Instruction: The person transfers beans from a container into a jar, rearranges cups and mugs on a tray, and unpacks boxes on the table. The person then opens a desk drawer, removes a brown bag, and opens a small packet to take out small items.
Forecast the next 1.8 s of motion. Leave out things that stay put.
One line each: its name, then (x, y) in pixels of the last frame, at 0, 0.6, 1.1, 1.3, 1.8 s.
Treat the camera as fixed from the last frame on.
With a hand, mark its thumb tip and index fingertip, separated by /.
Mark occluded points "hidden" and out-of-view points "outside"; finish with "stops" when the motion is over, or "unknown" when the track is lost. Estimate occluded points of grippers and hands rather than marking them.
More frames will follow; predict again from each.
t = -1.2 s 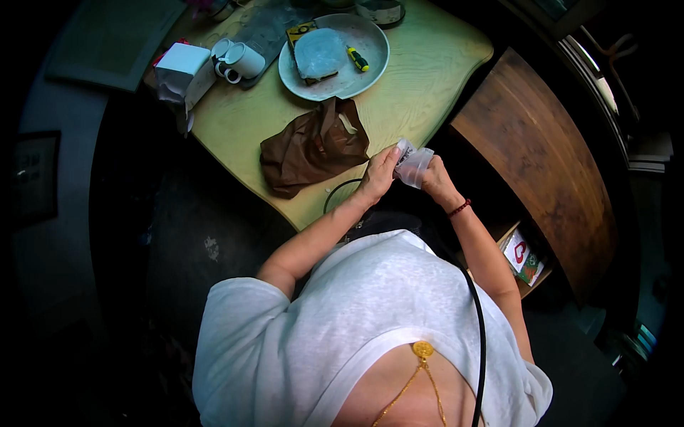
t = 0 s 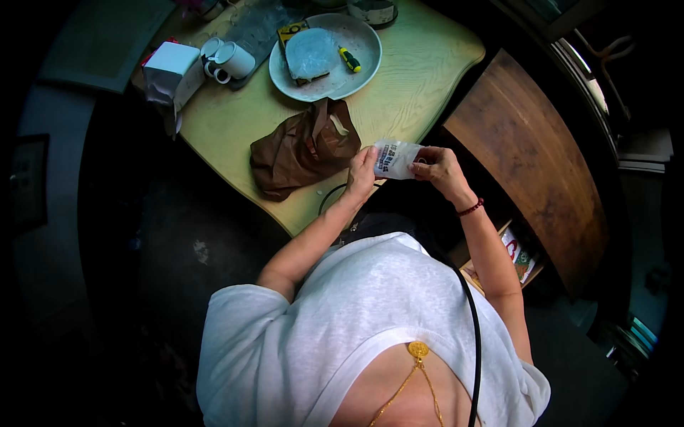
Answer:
small translucent plastic packet: (395, 160) (400, 170) (401, 174) (394, 177) (385, 136)
left hand: (372, 146)/(385, 152) (387, 156)/(404, 161) (400, 164)/(398, 166) (395, 170)/(389, 174) (300, 145)/(296, 140)
right hand: (411, 164)/(410, 156) (411, 169)/(407, 152) (408, 164)/(410, 165) (402, 170)/(407, 172) (392, 139)/(387, 137)

